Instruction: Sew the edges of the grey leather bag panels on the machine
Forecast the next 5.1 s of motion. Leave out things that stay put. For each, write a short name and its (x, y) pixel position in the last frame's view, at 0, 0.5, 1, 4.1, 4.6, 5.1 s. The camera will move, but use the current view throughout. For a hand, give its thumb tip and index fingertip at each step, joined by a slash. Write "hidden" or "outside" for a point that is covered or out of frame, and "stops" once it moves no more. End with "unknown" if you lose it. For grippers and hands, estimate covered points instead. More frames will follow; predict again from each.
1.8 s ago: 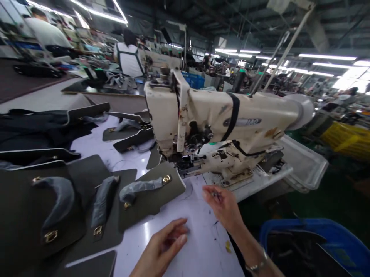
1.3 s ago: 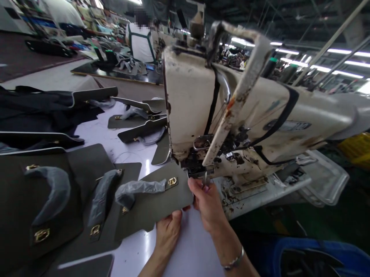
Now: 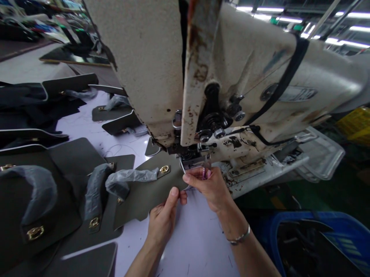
grey leather bag panel with wrapped handle: (149, 189) (150, 189) (147, 185) (119, 172) (108, 185) (134, 205)
pink thread snips: (206, 170) (207, 180) (204, 183) (185, 172) (185, 171) (190, 171)
right hand: (181, 176)/(183, 175) (185, 182)/(185, 190) (184, 181)/(183, 194) (172, 159)/(163, 171) (171, 158)/(162, 168) (172, 161)/(165, 167)

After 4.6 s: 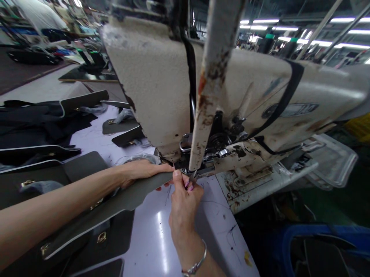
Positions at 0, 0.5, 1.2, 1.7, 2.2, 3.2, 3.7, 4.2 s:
grey leather bag panel with wrapped handle: (119, 200) (142, 220) (187, 223) (187, 217) (181, 224) (181, 220) (181, 208) (178, 198)
pink thread snips: (191, 183) (196, 182) (208, 175) (206, 179) (208, 183) (214, 184) (214, 178) (209, 172)
right hand: (178, 170)/(169, 180) (178, 173)/(172, 179) (181, 180)/(185, 183) (181, 187)/(185, 190) (183, 190)/(183, 193) (190, 193)/(192, 197) (187, 185)/(191, 190) (186, 174)/(188, 180)

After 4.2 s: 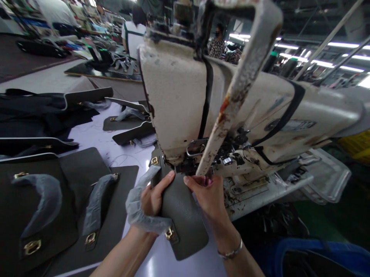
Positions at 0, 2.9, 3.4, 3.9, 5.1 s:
grey leather bag panel with wrapped handle: (175, 202) (166, 195) (168, 190) (167, 187) (166, 188)
pink thread snips: (208, 178) (198, 184) (202, 182) (201, 182) (199, 189)
left hand: (174, 172)/(171, 174) (179, 175)/(179, 181) (178, 170)/(175, 168) (178, 169)/(174, 165) (175, 172)/(175, 170)
right hand: (184, 177)/(186, 184) (176, 185)/(175, 191) (179, 183)/(179, 187) (179, 182)/(180, 188) (181, 186)/(185, 200)

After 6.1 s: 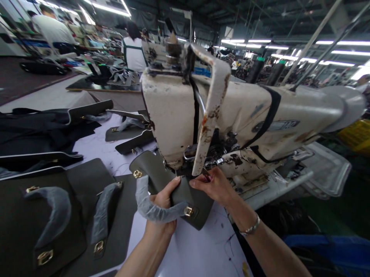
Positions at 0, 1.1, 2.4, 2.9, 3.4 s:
grey leather bag panel with wrapped handle: (171, 189) (170, 183) (164, 172) (161, 169) (146, 157)
pink thread snips: (206, 175) (206, 184) (194, 197) (188, 194) (188, 191)
right hand: (190, 183)/(191, 189) (185, 187)/(188, 195) (177, 186)/(184, 206) (177, 182)/(176, 200) (177, 179)/(173, 196)

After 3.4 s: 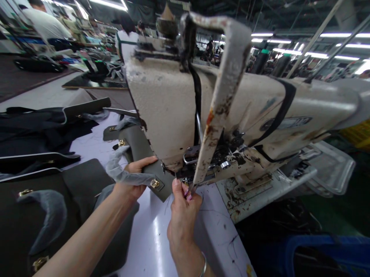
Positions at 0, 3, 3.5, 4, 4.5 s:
grey leather bag panel with wrapped handle: (145, 158) (134, 198) (128, 203) (129, 222) (179, 240)
pink thread snips: (189, 193) (200, 190) (190, 193) (191, 192) (203, 186)
right hand: (178, 180)/(173, 199) (184, 181)/(176, 198) (179, 180)/(170, 188) (179, 179)/(170, 188) (183, 185)/(180, 191)

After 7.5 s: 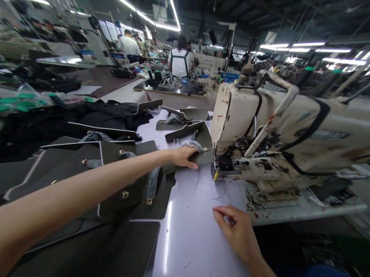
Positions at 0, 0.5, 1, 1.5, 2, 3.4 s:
grey leather bag panel with wrapped handle: (203, 151) (199, 139) (199, 139) (199, 139) hidden hidden
grey leather bag panel with wrapped handle: (155, 189) (155, 185) (192, 232) (189, 199) (186, 163) (195, 152)
pink thread snips: (229, 220) (222, 232) (226, 221) (232, 203) (229, 197) (231, 178)
right hand: (217, 211)/(214, 210) (209, 227)/(206, 231) unknown

